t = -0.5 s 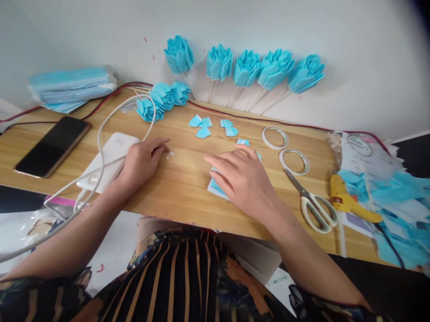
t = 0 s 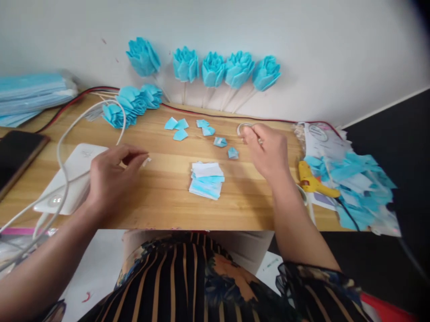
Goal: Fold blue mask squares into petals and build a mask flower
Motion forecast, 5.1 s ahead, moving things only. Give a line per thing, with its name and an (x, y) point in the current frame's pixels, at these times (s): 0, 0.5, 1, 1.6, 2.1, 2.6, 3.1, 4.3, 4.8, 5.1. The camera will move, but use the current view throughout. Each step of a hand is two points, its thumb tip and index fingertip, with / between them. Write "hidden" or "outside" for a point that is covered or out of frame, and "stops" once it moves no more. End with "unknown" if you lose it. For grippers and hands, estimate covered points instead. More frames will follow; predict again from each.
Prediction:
stack of blue and white mask squares: (206, 180) (206, 180) (206, 180) (206, 180) (206, 180) (207, 181) (207, 179) (205, 187) (201, 207) (201, 205)
small taped blue mask petal: (233, 153) (233, 153) (233, 153) (233, 153) (233, 153) (233, 153) hidden (228, 152) (220, 159) (220, 159)
left hand: (147, 154)/(148, 155) (207, 140)/(199, 151) (178, 131)/(186, 132) (166, 127)/(169, 125) (179, 128)/(184, 126) (193, 135)/(198, 135) (204, 143)/(209, 140) (198, 148)/(202, 146) (196, 140)/(199, 143) (204, 148)/(203, 155)
right hand: (244, 131)/(237, 140) (245, 142)/(239, 142) (241, 140)/(235, 141) (239, 141)/(233, 142) (219, 157)/(216, 161) (210, 178)/(208, 172) (217, 161)/(214, 165) (206, 183)/(206, 173) (201, 191)/(196, 178) (204, 187)/(201, 184)

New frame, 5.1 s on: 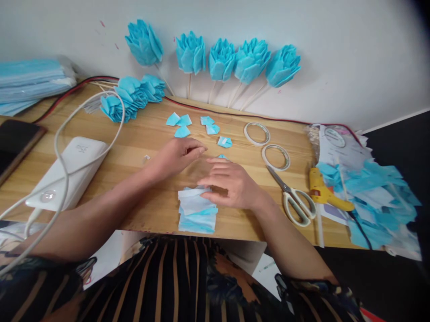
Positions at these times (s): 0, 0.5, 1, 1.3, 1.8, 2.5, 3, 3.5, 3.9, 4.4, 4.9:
folded blue mask petal: (213, 130) (213, 130) (213, 130) (213, 130) (213, 130) (208, 134) (205, 143) (206, 142) (206, 142) (209, 145) (207, 145)
left hand: (205, 148)/(204, 155) (202, 145)/(197, 155) (201, 147)/(200, 154) (181, 119)/(179, 126) (172, 106)/(177, 112) (187, 129)/(194, 126) (197, 144)/(194, 150) (198, 144)/(192, 151) (198, 144)/(192, 151) stops
right hand: (202, 192)/(199, 188) (234, 152)/(228, 154) (238, 147)/(233, 150) (239, 144)/(233, 147) (230, 131)/(225, 131) (218, 133)/(214, 132) (217, 139)/(213, 128) (214, 143)/(212, 124) (214, 141)/(211, 125) (211, 147)/(207, 126) (211, 147)/(206, 128)

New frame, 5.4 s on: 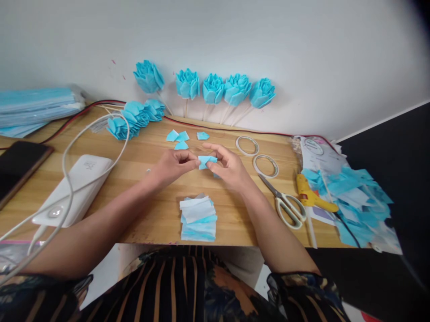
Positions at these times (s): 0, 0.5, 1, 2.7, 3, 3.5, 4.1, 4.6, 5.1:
folded blue mask petal: (207, 162) (203, 159) (197, 161) (202, 170) (202, 170) hidden hidden hidden hidden
white-handled scissors: (284, 202) (284, 202) (284, 202) (294, 176) (279, 176) (276, 180) (288, 184) (302, 206) (263, 213)
white tape roll: (265, 166) (265, 166) (265, 166) (265, 166) (265, 166) (270, 171) (252, 193) (231, 152) (223, 149)
left hand: (201, 163)/(197, 168) (198, 159)/(192, 165) (191, 162)/(188, 166) (191, 160)/(191, 161) (201, 167)/(201, 171) (211, 179)/(210, 182) (241, 191)/(241, 188) (223, 166)/(218, 172) (214, 158)/(217, 167)
right hand: (207, 164)/(201, 146) (210, 157)/(204, 143) (249, 136)/(246, 125) (286, 182)/(283, 170) (278, 177)/(271, 167) (274, 182)/(269, 175) (263, 198)/(259, 169) (287, 216)/(261, 192) (258, 227)/(231, 205)

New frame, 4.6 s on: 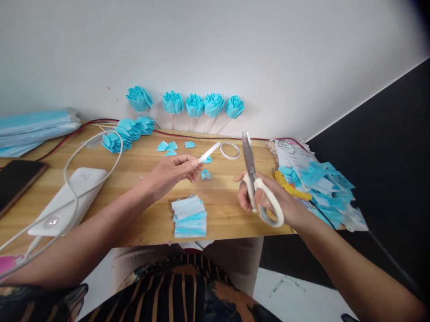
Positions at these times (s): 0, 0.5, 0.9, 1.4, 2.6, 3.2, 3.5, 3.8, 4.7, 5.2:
white-handled scissors: (254, 180) (235, 195) (228, 192) (229, 188) (247, 192) (244, 190) (240, 189) (234, 179) (239, 170) (239, 170)
white tape roll: (209, 152) (203, 151) (205, 154) (210, 157) (235, 157) (233, 168) stops
small piece of white tape: hidden hidden hidden hidden (220, 166) (227, 166) (220, 168) (212, 169) (201, 172) (197, 155)
left hand: (203, 162)/(201, 170) (195, 157)/(200, 167) (196, 166)/(199, 173) (202, 173)/(199, 179) (231, 170)/(230, 173) (229, 172)/(228, 171) (221, 170)/(214, 175) (212, 170)/(206, 175) (199, 170)/(198, 175) (175, 149)/(180, 147)
right hand: (249, 192)/(237, 183) (233, 207)/(216, 197) (225, 207)/(210, 201) (226, 199)/(225, 211) (233, 204)/(228, 189) (236, 198)/(228, 189) (230, 196)/(229, 184) (233, 180)/(240, 167) (205, 169)/(205, 173) (203, 155)/(200, 157)

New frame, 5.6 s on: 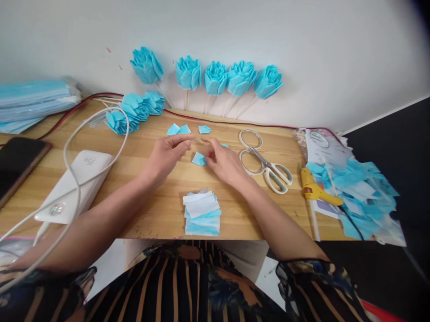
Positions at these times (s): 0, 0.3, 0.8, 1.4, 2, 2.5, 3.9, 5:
folded blue mask petal: (199, 159) (202, 157) (198, 144) (202, 145) (204, 145) (195, 141) (209, 153) (210, 150)
small piece of white tape: (214, 144) (214, 144) (215, 144) (203, 152) (204, 151) (190, 144) (203, 157) (206, 156)
left hand: (193, 143)/(196, 139) (202, 153)/(202, 155) (195, 144)/(192, 155) (197, 146)/(193, 159) (203, 150)/(199, 156) (195, 146)/(192, 153) (202, 154)/(197, 160) (204, 152)/(198, 160)
right hand: (210, 158)/(201, 139) (213, 157)/(206, 133) (219, 144)/(217, 147) (208, 151)/(208, 157) (210, 148)/(208, 154) (223, 140)/(216, 144) (206, 158)/(202, 138) (211, 154)/(208, 136)

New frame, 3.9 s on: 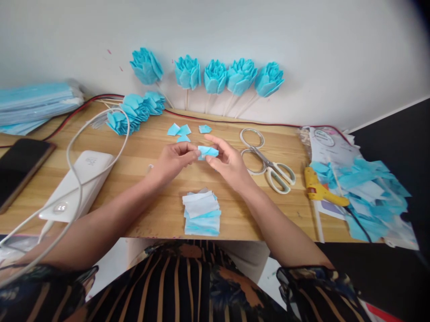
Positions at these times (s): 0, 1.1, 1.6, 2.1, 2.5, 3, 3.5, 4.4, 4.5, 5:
folded blue mask petal: (208, 152) (209, 150) (204, 147) (208, 148) (206, 151) (205, 151) (207, 152) (204, 158) (204, 158) (206, 161)
right hand: (206, 157)/(202, 137) (210, 153)/(207, 136) (213, 148)/(209, 135) (208, 154)/(206, 137) (206, 156)/(202, 139) (210, 151)/(204, 138) (208, 155)/(205, 137) (205, 157)/(201, 146) stops

